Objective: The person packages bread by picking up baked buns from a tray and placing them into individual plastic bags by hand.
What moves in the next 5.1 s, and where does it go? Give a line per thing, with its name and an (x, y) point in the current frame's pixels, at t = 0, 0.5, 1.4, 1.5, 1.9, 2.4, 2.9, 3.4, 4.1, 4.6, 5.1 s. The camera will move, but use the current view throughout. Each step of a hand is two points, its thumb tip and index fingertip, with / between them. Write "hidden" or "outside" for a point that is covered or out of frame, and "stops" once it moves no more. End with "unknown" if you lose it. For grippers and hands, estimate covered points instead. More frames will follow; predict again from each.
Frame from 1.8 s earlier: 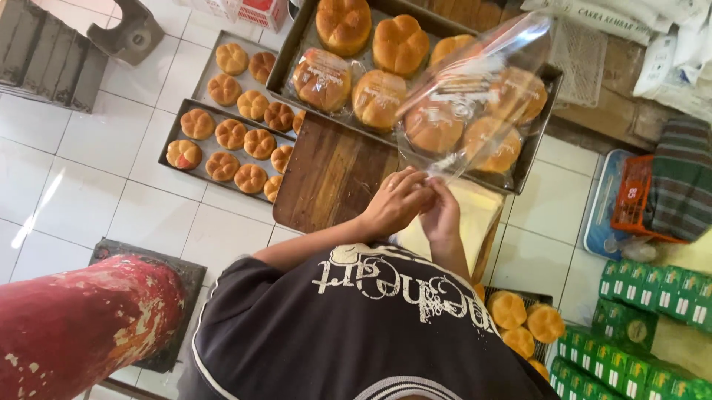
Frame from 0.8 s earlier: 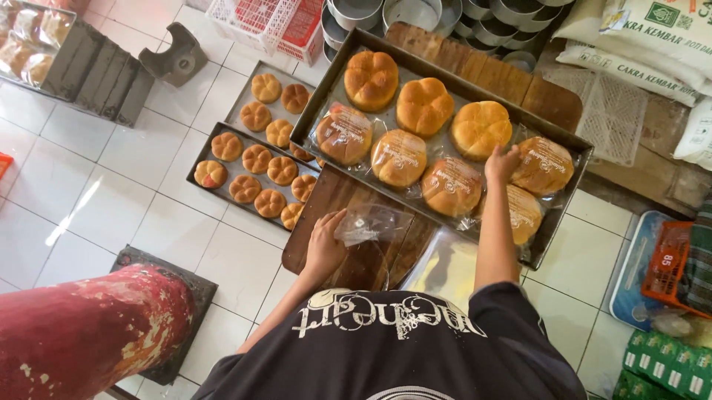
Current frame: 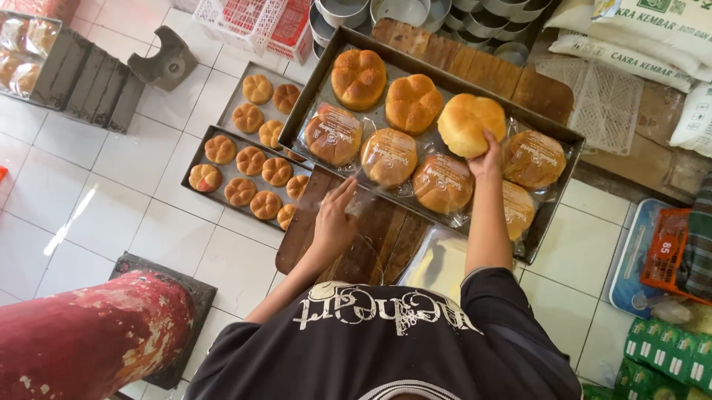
pale golden flower-shaped bun: (471, 124) (462, 264) (439, 284) (444, 298) (416, 262) (418, 271) (425, 289) (421, 276) (397, 264) (414, 264) (414, 289)
clear printed plastic bag: (367, 202) (373, 203) (379, 186) (383, 181) (363, 209) (366, 208) (410, 238) (413, 236) (405, 224) (409, 227) (405, 254)
left hand: (346, 214)/(354, 181) (372, 206)/(387, 166) (416, 250)/(444, 225) (423, 249)/(448, 221) (386, 206)/(402, 177) (395, 218)/(420, 196) (417, 219)/(434, 201) (405, 226)/(418, 212) (381, 222)/(387, 211) (385, 216)/(388, 211) (407, 236)/(420, 222)
right hand: (488, 129)/(483, 123) (500, 226)/(470, 202) (475, 228)/(455, 208) (477, 227)/(458, 206) (445, 227)/(422, 212) (415, 234)/(419, 217) (413, 235)/(421, 220) (427, 262)/(472, 228) (433, 230)/(429, 207) (436, 228)/(434, 221) (445, 229)/(450, 229)

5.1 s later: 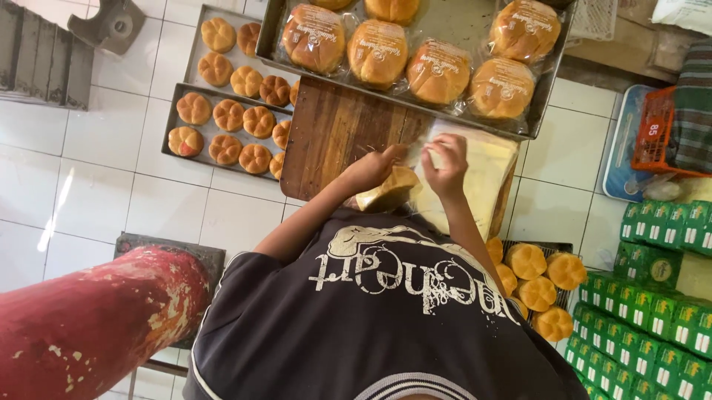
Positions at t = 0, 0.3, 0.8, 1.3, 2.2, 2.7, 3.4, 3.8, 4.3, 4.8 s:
pale golden flower-shaped bun: (388, 189) (381, 189) (383, 192) (384, 184) (378, 176) (378, 176) (392, 179) (391, 170) (385, 170) (394, 170)
clear printed plastic bag: (390, 182) (383, 184) (384, 186) (390, 174) (383, 162) (380, 163) (392, 177) (391, 170) (385, 170) (394, 168)
left hand: (391, 163)/(403, 146) (384, 164)/(400, 144) (388, 174)/(408, 147) (374, 155)/(384, 136) (360, 145)/(363, 141) (357, 141)/(360, 139) (359, 146)/(363, 140) (356, 144)/(356, 144) (360, 150)/(365, 146) (369, 121)/(367, 144)
right hand: (428, 147)/(433, 145) (401, 153)/(406, 142) (417, 138)/(412, 141) (645, 181)/(620, 181) (411, 160)/(422, 143) (409, 148)/(409, 133) (433, 153)/(425, 149) (433, 152)/(428, 157) (420, 165)/(420, 160) (430, 165)/(430, 149)

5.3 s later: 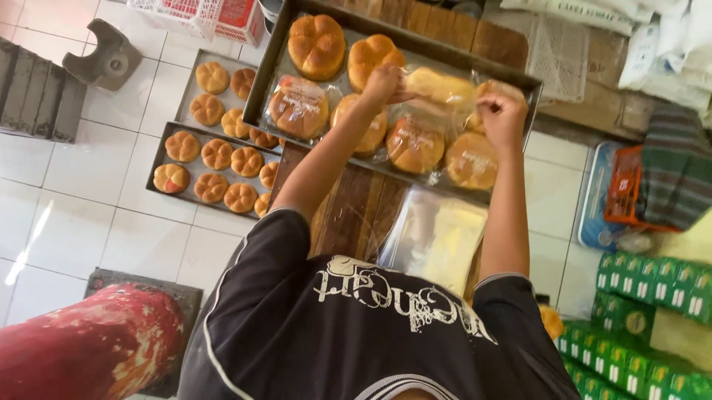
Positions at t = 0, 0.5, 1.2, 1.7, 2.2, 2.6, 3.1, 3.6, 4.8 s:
pale golden flower-shaped bun: (439, 89) (430, 59) stops
clear printed plastic bag: (439, 89) (430, 59) stops
clear printed plastic bag: hidden hidden (442, 225) (429, 221) (420, 224) (390, 200) (386, 184) (359, 125) (289, 136)
left hand: (397, 70)/(403, 70) (411, 110)/(411, 103) (419, 210)/(424, 178) (419, 211)/(419, 202) (416, 213)/(433, 202) (379, 168)/(385, 158) (371, 160)/(360, 167) (360, 140)/(349, 132) (256, 152)/(260, 152)
right hand: (478, 102)/(479, 100) (472, 130)/(472, 130) (505, 240)/(490, 234) (467, 218)/(479, 220) (438, 203)/(445, 190) (422, 192)/(421, 174) (437, 173)/(439, 178) (412, 158)/(405, 164) (408, 42)/(404, 45)

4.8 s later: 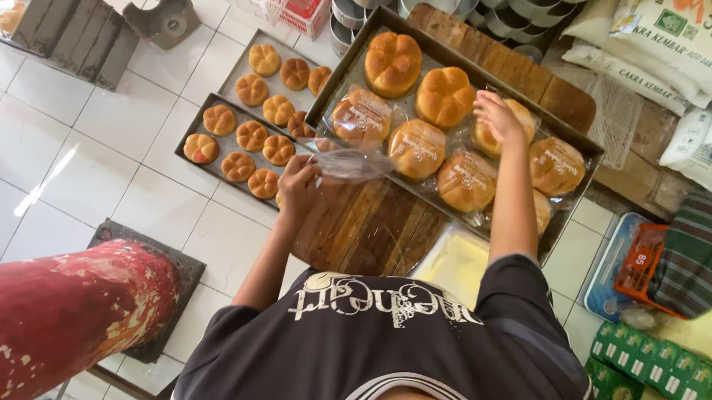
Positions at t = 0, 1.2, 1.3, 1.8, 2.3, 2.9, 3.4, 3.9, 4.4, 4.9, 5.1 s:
golden brown flower-shaped bun: (444, 97) (472, 93) (492, 97) (432, 233) (457, 232) (464, 230) (414, 187) (392, 209) (424, 231) (404, 245) (408, 237)
clear printed plastic bag: (350, 164) (338, 166) (347, 161) (393, 176) (409, 169) (419, 149) (388, 171) (392, 205) (427, 228) (406, 230) (413, 223)
left hand: (313, 171)/(317, 172) (325, 175)/(336, 151) (325, 174)/(335, 148) (388, 190)/(410, 163) (413, 219)/(438, 202) (408, 236)/(427, 235) (412, 213)/(437, 182) (393, 211)/(418, 178) (411, 230)/(443, 202) (392, 196)/(401, 198) (397, 192)/(408, 194)
right hand: (477, 95)/(470, 94) (492, 102)/(484, 86) (532, 115)/(510, 91) (492, 218)/(471, 192) (488, 246)/(473, 223) (540, 259)/(500, 211) (447, 190)/(432, 176) (457, 226)/(454, 225) (412, 244)/(435, 210) (417, 237)/(420, 218) (446, 213)/(434, 203)

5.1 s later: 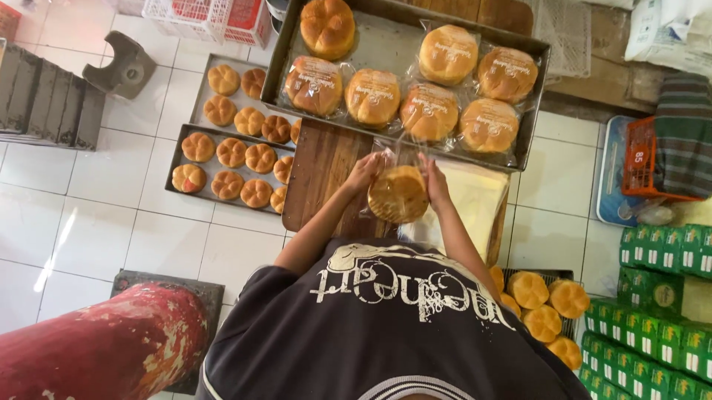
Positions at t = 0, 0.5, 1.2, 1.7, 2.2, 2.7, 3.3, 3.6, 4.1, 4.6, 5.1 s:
golden brown flower-shaped bun: (398, 194) (405, 188) (404, 201) (422, 193) (431, 198) (422, 204) (480, 285) (479, 276) (429, 184) (398, 65) (382, 37)
clear printed plastic bag: (400, 180) (407, 178) (405, 199) (426, 190) (439, 193) (430, 200) (487, 296) (485, 280) (429, 184) (398, 65) (382, 37)
left hand: (376, 155)/(388, 154) (379, 149)/(388, 150) (411, 172)/(416, 148) (420, 170)/(429, 141) (421, 162)/(442, 131) (412, 166)/(432, 132) (395, 247)/(403, 246) (385, 229)/(370, 225) (382, 174)/(391, 162) (362, 57)/(368, 38) (347, 62)/(349, 57)
right hand: (429, 160)/(416, 155) (446, 157)/(437, 161) (419, 157)/(423, 145) (630, 163)/(634, 163) (502, 199)/(515, 181) (509, 189)/(504, 177) (580, 330)/(583, 321) (557, 314)/(574, 323) (496, 190)/(495, 192) (448, 78)/(450, 60) (410, 77)/(407, 74)

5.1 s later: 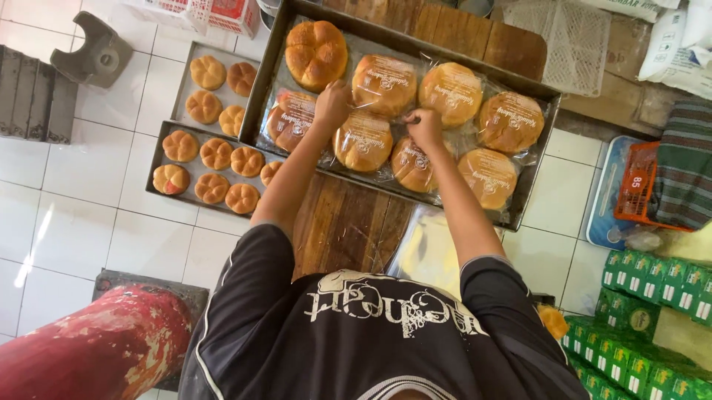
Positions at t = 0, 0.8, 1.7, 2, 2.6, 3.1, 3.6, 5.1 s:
clear printed plastic bag: hidden hidden (444, 243) (444, 243) (444, 243) (451, 241) (427, 231) (372, 263)
left hand: (347, 101)/(349, 97) (360, 116)/(343, 93) (383, 243)/(385, 229) (404, 256)/(405, 227) (418, 255)/(417, 234) (425, 238)/(410, 211) (411, 211)/(412, 203) (356, 234)/(373, 231)
right hand: (411, 119)/(408, 116) (511, 199)/(504, 175) (483, 243)/(488, 238) (458, 249)/(479, 240) (465, 242)/(470, 231) (475, 248)/(476, 248) (459, 247)/(466, 245) (391, 240)/(385, 233)

